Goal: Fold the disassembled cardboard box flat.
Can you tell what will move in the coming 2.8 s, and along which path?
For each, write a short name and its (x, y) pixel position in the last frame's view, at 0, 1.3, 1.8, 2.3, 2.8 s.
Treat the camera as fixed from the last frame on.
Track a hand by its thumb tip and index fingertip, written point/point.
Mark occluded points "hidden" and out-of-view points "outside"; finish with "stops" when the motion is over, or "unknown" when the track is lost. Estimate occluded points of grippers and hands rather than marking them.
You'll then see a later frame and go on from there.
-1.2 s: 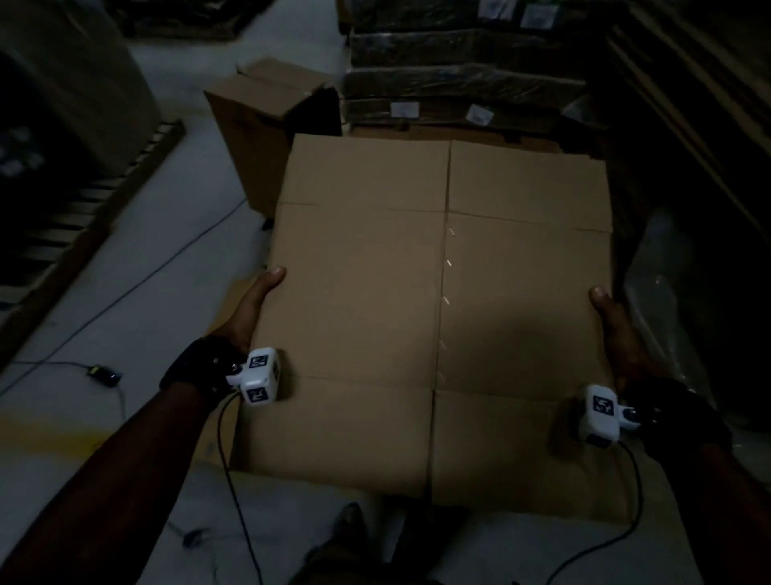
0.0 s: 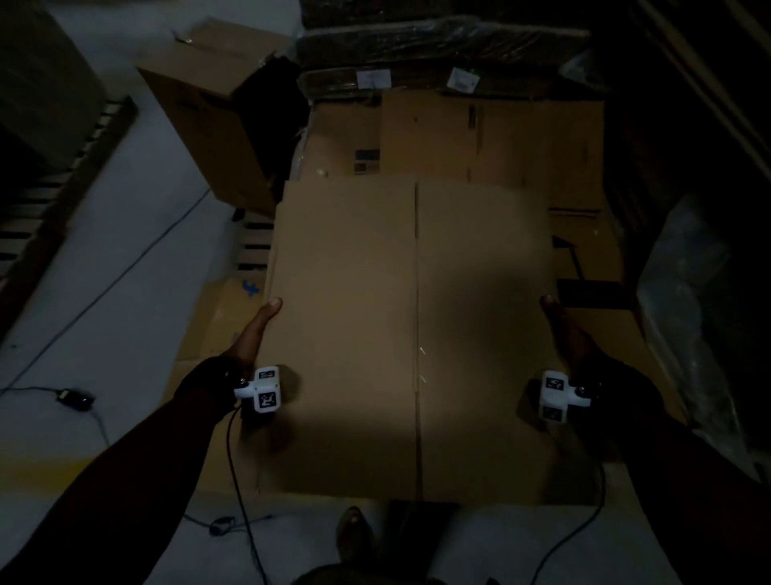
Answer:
flattened brown cardboard box: (417, 332) (398, 341) (399, 350) (397, 341) (391, 344)
left hand: (283, 299)/(301, 315) (257, 329)/(269, 340) (252, 429)/(226, 433) (257, 431)/(243, 450) (263, 426)/(231, 419)
right hand: (542, 293)/(525, 308) (526, 345)/(536, 344) (543, 450)/(559, 421) (535, 434)/(546, 409) (514, 442)/(577, 425)

